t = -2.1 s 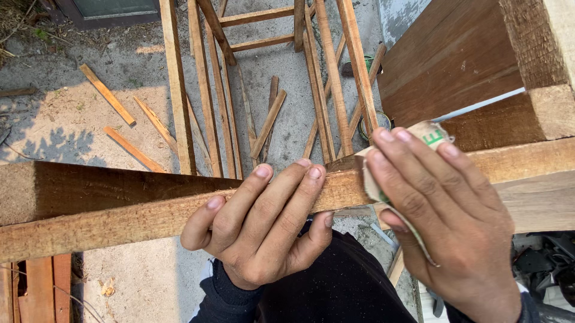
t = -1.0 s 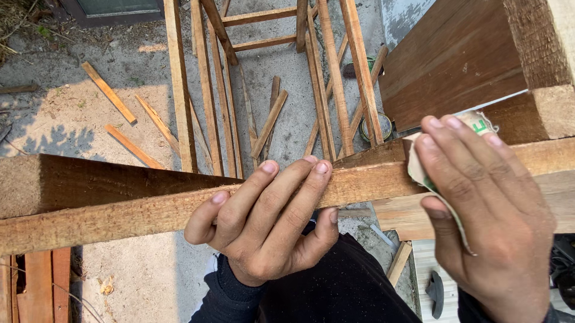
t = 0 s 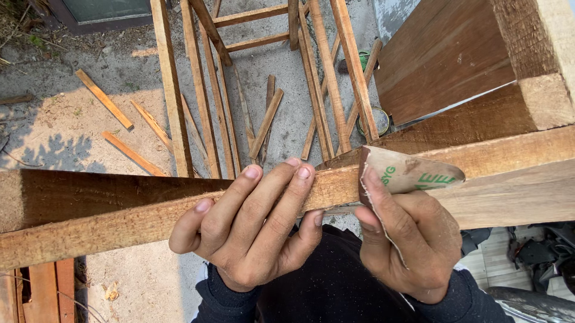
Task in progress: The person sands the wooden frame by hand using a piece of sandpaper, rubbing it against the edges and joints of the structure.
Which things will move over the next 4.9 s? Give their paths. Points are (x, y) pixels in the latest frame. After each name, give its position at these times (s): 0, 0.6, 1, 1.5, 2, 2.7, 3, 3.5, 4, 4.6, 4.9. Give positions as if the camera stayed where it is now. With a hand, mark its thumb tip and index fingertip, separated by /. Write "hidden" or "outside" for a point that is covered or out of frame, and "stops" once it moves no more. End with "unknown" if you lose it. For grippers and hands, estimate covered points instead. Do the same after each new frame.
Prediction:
folded sandpaper with green lettering: (400, 173) (415, 168) (362, 176) (367, 174) (421, 159) (399, 151) (447, 133) (462, 148) (378, 166) (278, 181) (301, 176)
left hand: (320, 209)/(302, 172) (305, 209)/(302, 168) (304, 205)/(296, 165) (299, 201)/(294, 163) (300, 204)/(297, 165) (307, 214)/(307, 167) (327, 223)/(314, 176) (333, 219)/(320, 148) (231, 267)/(231, 185) (198, 259)/(198, 207) (218, 269)/(211, 218)
right hand: (358, 206)/(373, 180) (383, 201)/(394, 179) (342, 214)/(352, 195) (338, 207)/(350, 190) (389, 196)/(405, 177) (372, 209)/(366, 161) (419, 194)/(407, 141) (440, 208)/(420, 162) (362, 228)/(342, 179) (266, 233)/(253, 195) (279, 219)/(269, 179)

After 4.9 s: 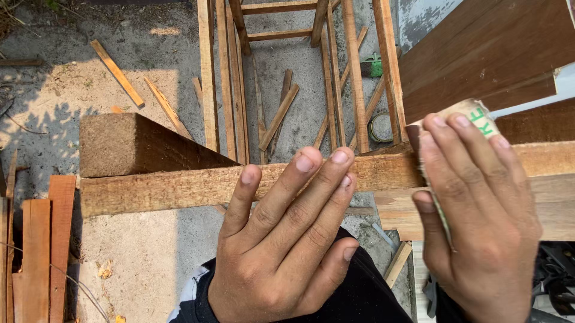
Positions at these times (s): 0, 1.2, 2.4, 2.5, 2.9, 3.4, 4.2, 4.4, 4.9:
folded sandpaper with green lettering: (454, 139) (472, 154) (419, 158) (462, 145) (419, 159) (506, 141) (419, 155) (475, 156) (409, 162)
left hand: (357, 235)/(351, 179) (364, 215)/(340, 168) (358, 217)/(354, 178) (362, 221)/(359, 184) (359, 224)/(359, 191) (362, 223)/(362, 187) (351, 219)/(354, 184) (353, 219)/(361, 187) (349, 216)/(362, 184)
right hand: (406, 189)/(410, 142) (449, 195)/(456, 146) (390, 213)/(382, 174) (434, 195)/(429, 154) (406, 209)/(401, 172) (485, 178)/(484, 145) (379, 208)/(385, 154) (446, 181)/(445, 128) (361, 219)/(372, 155)

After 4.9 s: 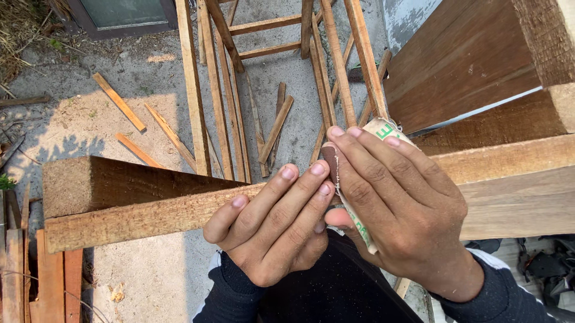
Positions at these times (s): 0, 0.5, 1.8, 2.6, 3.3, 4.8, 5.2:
folded sandpaper with green lettering: (364, 157) (373, 158) (428, 153) (417, 141) (444, 136) (391, 164) (415, 150)
left hand: (316, 213)/(327, 182) (306, 236)/(328, 217) (312, 227)/(334, 190) (314, 221)/(322, 188) (342, 218)/(323, 181) (330, 207)/(340, 189) (327, 200)/(335, 187)
right hand: (325, 213)/(333, 154) (353, 202)/(354, 156) (398, 183)/(405, 143) (386, 173)/(390, 131) (428, 168)/(425, 127) (366, 219)/(364, 178) (402, 189)/(402, 150)

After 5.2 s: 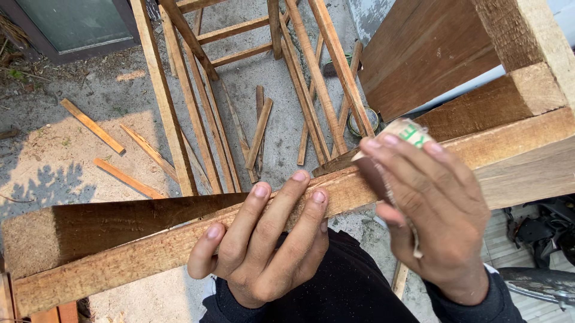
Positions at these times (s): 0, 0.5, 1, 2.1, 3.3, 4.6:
folded sandpaper with green lettering: (392, 154) (396, 135) (346, 155) (335, 162) (369, 163) (313, 188)
left hand: (312, 209)/(319, 195) (311, 203)/(310, 190) (322, 206)/(309, 185) (301, 213)/(289, 192) (280, 230)/(285, 201) (268, 231)/(258, 204)
right hand: (381, 194)/(381, 154) (369, 169)/(373, 128) (328, 210)/(324, 165) (319, 216)/(307, 173) (345, 209)/(343, 173) (292, 237)/(278, 205)

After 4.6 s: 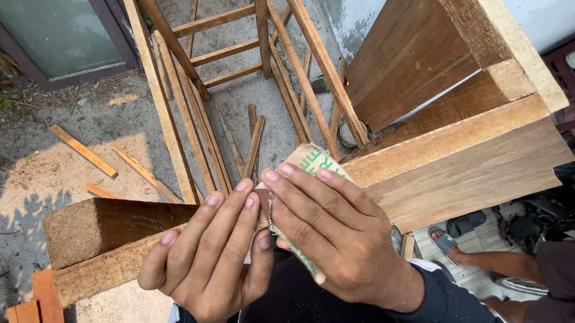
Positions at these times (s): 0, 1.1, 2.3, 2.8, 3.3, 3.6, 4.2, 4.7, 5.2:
folded sandpaper with green lettering: (304, 181) (351, 160) (324, 162) (302, 177) (327, 171) (296, 174) (346, 162) (308, 177) (285, 183)
left hand: (262, 224)/(252, 199) (266, 233)/(259, 198) (267, 236)/(253, 191) (261, 243)/(245, 191) (272, 260)/(241, 200) (261, 236)/(239, 187) (270, 253)/(242, 201) (255, 242)/(241, 202) (245, 246)/(238, 209)
right hand: (285, 230)/(271, 199) (343, 201)/(334, 162) (305, 196)/(298, 160) (284, 227)/(277, 185) (324, 210)/(309, 173) (290, 224)/(267, 192) (325, 205)/(310, 170) (287, 228)/(273, 195) (274, 239)/(254, 206)

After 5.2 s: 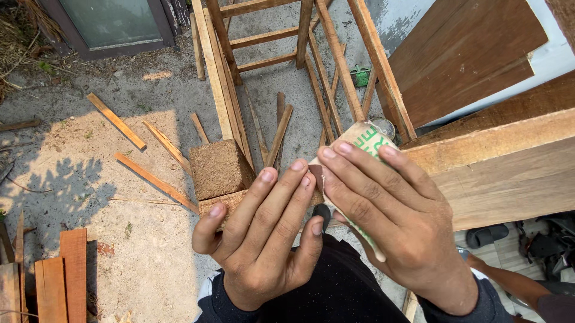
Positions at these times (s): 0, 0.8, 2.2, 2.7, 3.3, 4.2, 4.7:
folded sandpaper with green lettering: (356, 157) (371, 151) (401, 140) (373, 148) (399, 153) (383, 153) (335, 166)
left hand: (316, 215)/(309, 180) (326, 226)/(317, 182) (324, 208)/(309, 172) (317, 208)/(298, 172) (319, 218)/(299, 178) (316, 226)/(298, 172) (291, 228)/(288, 164)
right hand: (339, 211)/(326, 177) (357, 192)/(348, 158) (365, 184)/(360, 148) (359, 205)/(344, 168) (384, 202)/(368, 163) (353, 196)/(345, 160) (312, 206)/(300, 178)

